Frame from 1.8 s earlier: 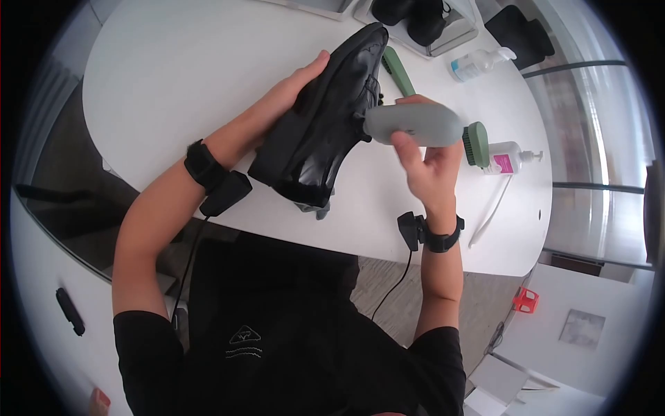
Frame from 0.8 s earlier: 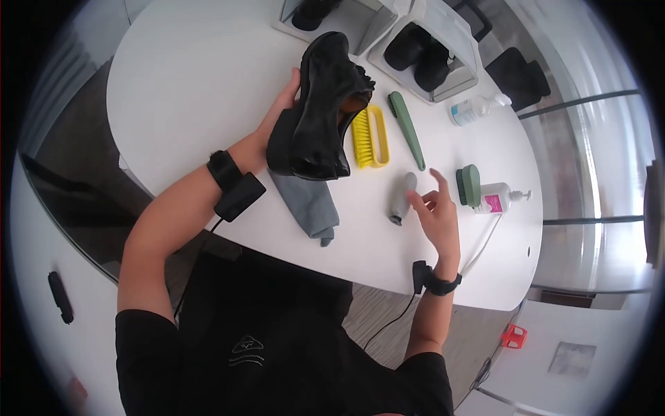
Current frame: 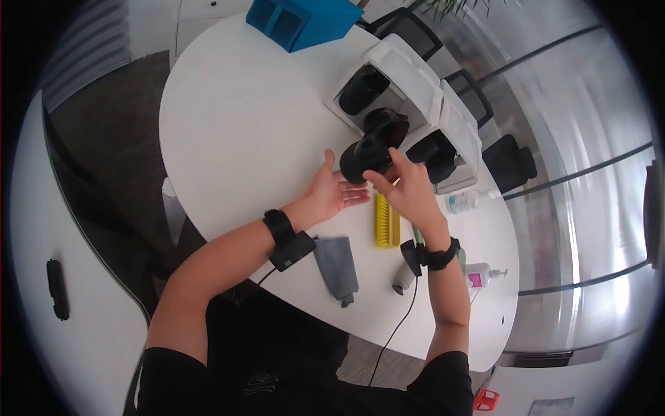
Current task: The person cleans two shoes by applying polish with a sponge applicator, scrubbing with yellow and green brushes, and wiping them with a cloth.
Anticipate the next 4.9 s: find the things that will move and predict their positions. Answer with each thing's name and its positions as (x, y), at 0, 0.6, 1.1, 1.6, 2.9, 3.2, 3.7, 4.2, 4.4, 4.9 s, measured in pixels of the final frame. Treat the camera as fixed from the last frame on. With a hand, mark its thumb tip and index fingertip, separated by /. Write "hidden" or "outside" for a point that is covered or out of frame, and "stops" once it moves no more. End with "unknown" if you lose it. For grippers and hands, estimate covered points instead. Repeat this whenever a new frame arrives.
black leather shoe: (374, 144) (386, 112) (392, 117) stops
black leather shoe: (363, 89) (363, 89) (362, 92) (378, 121) (368, 242) (373, 250) (381, 252) (379, 218) (377, 240) (370, 233)
gray cloth: (337, 268) (337, 268) (337, 268) (337, 268) (401, 210) (417, 209) (446, 214) (366, 221) (416, 210) (392, 218)
left hand: (328, 150)/(363, 177) (346, 159)/(371, 188) (350, 163)/(369, 189) (327, 140)/(350, 161) (389, 249)/(380, 232) (390, 262)/(387, 237) (386, 277)/(390, 242) (373, 249)/(373, 227) (386, 262)/(392, 231) (382, 241)/(379, 223)
right hand: (368, 176)/(386, 165) (382, 127)/(394, 120) (357, 99)/(374, 88) (367, 155)/(387, 142) (411, 242)/(421, 224) (427, 237)/(436, 224) (455, 238)/(448, 233) (391, 253)/(400, 235) (430, 236)/(438, 225) (415, 246)/(415, 234)

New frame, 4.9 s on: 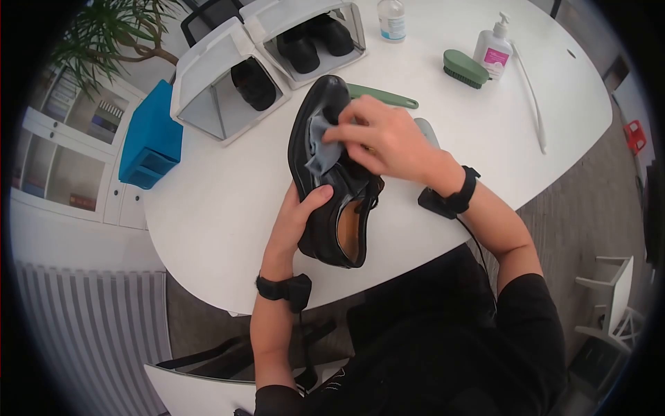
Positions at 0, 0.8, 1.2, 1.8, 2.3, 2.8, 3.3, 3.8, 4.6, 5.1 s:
black leather shoe: (335, 175) (342, 179) (340, 183) (328, 180) (315, 174) (308, 170) (293, 159) (295, 174) (270, 163) (300, 163)
gray cloth: (323, 148) (376, 79) (347, 78) (348, 82) (336, 86) (325, 112) (286, 194) (326, 121) (298, 197) (280, 158)
left hand: (325, 186)/(323, 165) (314, 187)/(338, 184) (308, 183)/(345, 183) (283, 172)/(344, 173) (286, 185)/(326, 160) (272, 165)/(325, 160) (311, 187)/(315, 170) (290, 177)/(314, 158) (239, 170)/(276, 149) (255, 170)/(297, 158)
right hand: (356, 145)/(333, 143) (406, 64)/(385, 58) (370, 93)/(355, 76) (369, 91)/(356, 79) (364, 112)/(344, 91) (344, 142)/(321, 113) (329, 217)/(290, 219) (343, 135)/(327, 117) (318, 217)/(298, 214) (281, 146)/(272, 137)

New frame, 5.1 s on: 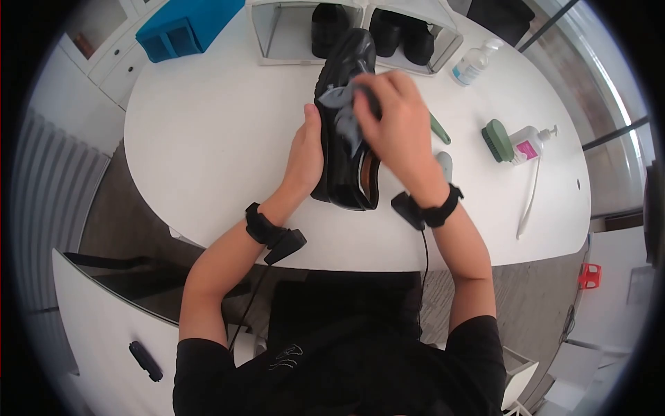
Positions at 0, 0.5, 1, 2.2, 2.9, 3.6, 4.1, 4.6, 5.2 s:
black leather shoe: (346, 125) (342, 108) (309, 105) (366, 147) (373, 149) (367, 147) (363, 142) (363, 146) (356, 135)
gray cloth: (343, 109) (312, 159) (329, 178) hidden hidden hidden (349, 184) stops
long-handled green brush: (439, 129) (439, 129) (439, 129) (426, 91) (424, 101) (406, 124) (443, 107) (416, 130) (442, 95)
left hand: (306, 104)/(340, 119) (309, 96)/(336, 112) (260, 87)/(303, 88) (368, 141)/(359, 131) (379, 158)/(366, 134) (358, 143)/(357, 136) (344, 140)/(352, 140) (341, 140)/(350, 138) (333, 122)/(362, 135)
right hand: (356, 101)/(356, 88) (331, 162)/(316, 147) (351, 192)/(340, 178) (440, 119)/(444, 100) (433, 129)/(435, 102) (425, 147)/(420, 120) (452, 124)/(452, 112) (440, 148)/(430, 128) (457, 123)/(451, 108)

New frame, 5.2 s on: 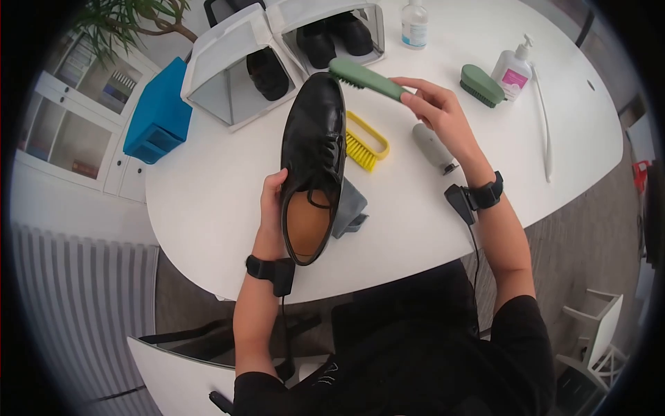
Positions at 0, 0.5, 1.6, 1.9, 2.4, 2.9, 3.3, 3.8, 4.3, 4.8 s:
black leather shoe: (313, 166) (323, 173) (298, 169) (305, 170) (281, 169) (265, 170) (258, 170) (267, 172) (281, 167) (274, 161)
long-handled green brush: (374, 81) (381, 84) (352, 122) (370, 85) (339, 126) (326, 129) (316, 173) (312, 191) (316, 158) (315, 144)
left hand: (283, 168)/(321, 163) (293, 169)/(326, 169) (264, 161)/(316, 153) (269, 167)/(322, 162) (255, 180)/(296, 156) (249, 178)/(290, 156) (256, 174)/(293, 150) (281, 173)/(302, 151) (256, 168)/(302, 171) (247, 160)/(296, 160)
right hand: (403, 100)/(392, 88) (397, 106)/(393, 87) (379, 132)/(368, 114) (392, 105)/(386, 88) (364, 146)/(349, 122) (351, 157)/(335, 122) (335, 189)/(322, 164) (333, 203)/(318, 182) (340, 182)/(331, 156) (341, 167)/(333, 148)

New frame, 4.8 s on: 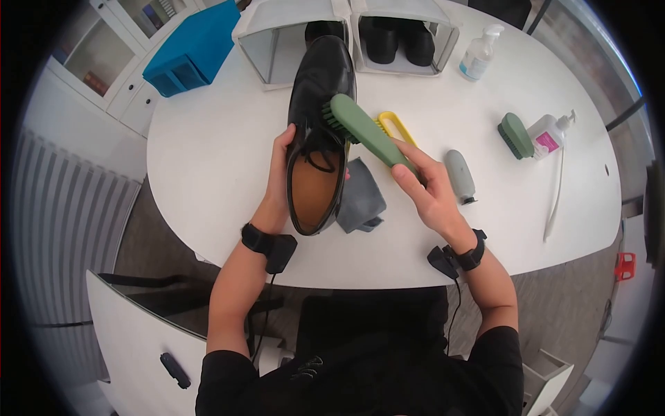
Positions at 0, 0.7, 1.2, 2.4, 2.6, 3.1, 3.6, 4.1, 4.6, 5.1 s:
black leather shoe: (319, 135) (306, 144) (305, 142) (306, 131) (296, 129) (290, 126) (315, 123) (334, 125) (322, 127) (303, 128)
long-handled green brush: (372, 135) (346, 160) (334, 198) (345, 169) (341, 187) (352, 164) (356, 146) (364, 132) (344, 170) (358, 202)
left hand: (291, 124)/(340, 142) (312, 141)/(327, 129) (306, 140)/(332, 127) (266, 123)/(304, 111) (254, 122)/(293, 108) (249, 119)/(278, 111) (273, 127)/(307, 116) (294, 135)/(316, 121) (272, 125)/(300, 117) (256, 119)/(290, 115)
right hand: (393, 167)/(385, 145) (367, 193)/(364, 168) (356, 218)/(349, 194) (363, 194)/(365, 175) (366, 195)/(367, 178) (373, 183)/(375, 162) (371, 176)/(378, 156) (375, 164)/(381, 159) (367, 191)/(372, 171) (386, 208)/(380, 190)

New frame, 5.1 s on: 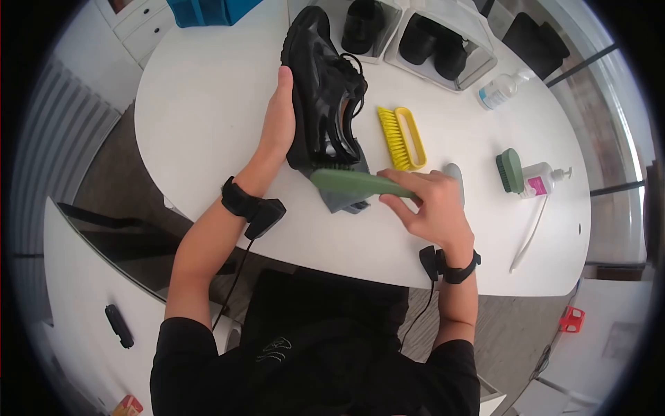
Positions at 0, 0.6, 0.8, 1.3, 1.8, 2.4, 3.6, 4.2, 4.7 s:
black leather shoe: (322, 94) (353, 116) (360, 123) (366, 128) (376, 151) (384, 161) (383, 158) (372, 156) (370, 139)
long-handled green brush: (364, 184) (449, 128) (445, 125) (456, 136) stops
yellow scrub brush: (401, 138) (401, 138) (401, 138) (410, 143) (446, 112) (475, 111) (484, 126) (486, 121) (453, 117)
left hand: (281, 68)/(310, 78) (319, 77)/(351, 95) (336, 87)/(360, 107) (350, 105)/(362, 118) (369, 135)/(368, 133) (377, 159)/(374, 142) (361, 140)/(376, 154) (346, 122)/(377, 157) (344, 130)/(380, 146)
right hand: (388, 197)/(387, 178) (454, 150)/(462, 141) (451, 151)/(459, 140) (405, 160)/(426, 143) (445, 143)/(471, 114) (464, 137)/(491, 116) (480, 143)/(496, 134) (477, 141)/(499, 131) (446, 148)/(470, 134)

